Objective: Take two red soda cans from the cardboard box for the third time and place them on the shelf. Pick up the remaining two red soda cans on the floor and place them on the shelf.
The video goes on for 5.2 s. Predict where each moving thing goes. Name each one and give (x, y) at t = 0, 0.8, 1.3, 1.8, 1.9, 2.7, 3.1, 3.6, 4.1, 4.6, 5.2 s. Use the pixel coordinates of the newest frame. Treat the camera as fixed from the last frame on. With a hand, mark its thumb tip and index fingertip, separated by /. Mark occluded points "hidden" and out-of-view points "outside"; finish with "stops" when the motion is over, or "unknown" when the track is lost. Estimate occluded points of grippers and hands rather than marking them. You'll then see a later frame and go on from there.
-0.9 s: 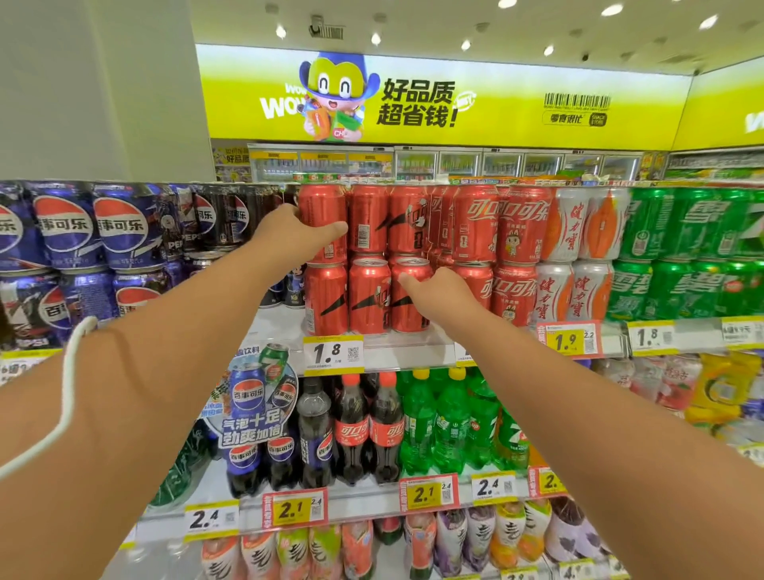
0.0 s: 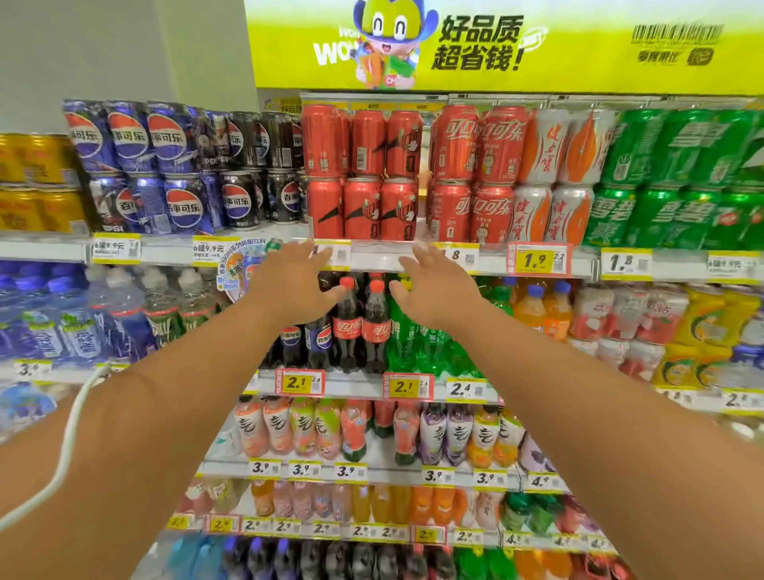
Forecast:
red soda can: hidden outside outside outside outside outside outside outside outside outside (462, 497)
red soda can: hidden outside outside outside outside outside outside outside outside outside (538, 507)
left hand: (345, 285)/(328, 243) (431, 422)/(405, 364) (518, 461)/(482, 413) outside/(467, 541) outside/(461, 562) outside outside outside outside outside (488, 502)/(451, 480)
right hand: (392, 280)/(404, 253) (456, 421)/(471, 370) (544, 452)/(539, 403) outside/(513, 534) outside/(505, 559) outside outside outside outside outside (515, 518)/(524, 485)

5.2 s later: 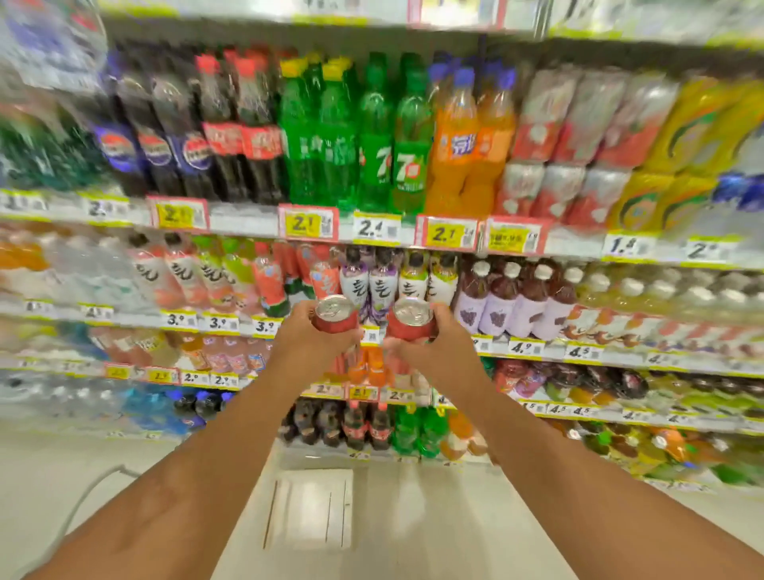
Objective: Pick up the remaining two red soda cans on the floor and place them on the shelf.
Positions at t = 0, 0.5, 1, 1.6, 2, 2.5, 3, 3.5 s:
red soda can: (337, 325) (179, 20) outside outside outside outside outside outside
red soda can: (409, 330) outside outside outside outside outside outside outside
left hand: (365, 330)/(330, 310) (248, 23)/(198, 14) outside outside outside outside outside outside
right hand: (384, 342)/(407, 314) (262, 19)/(325, 14) outside outside outside outside outside outside

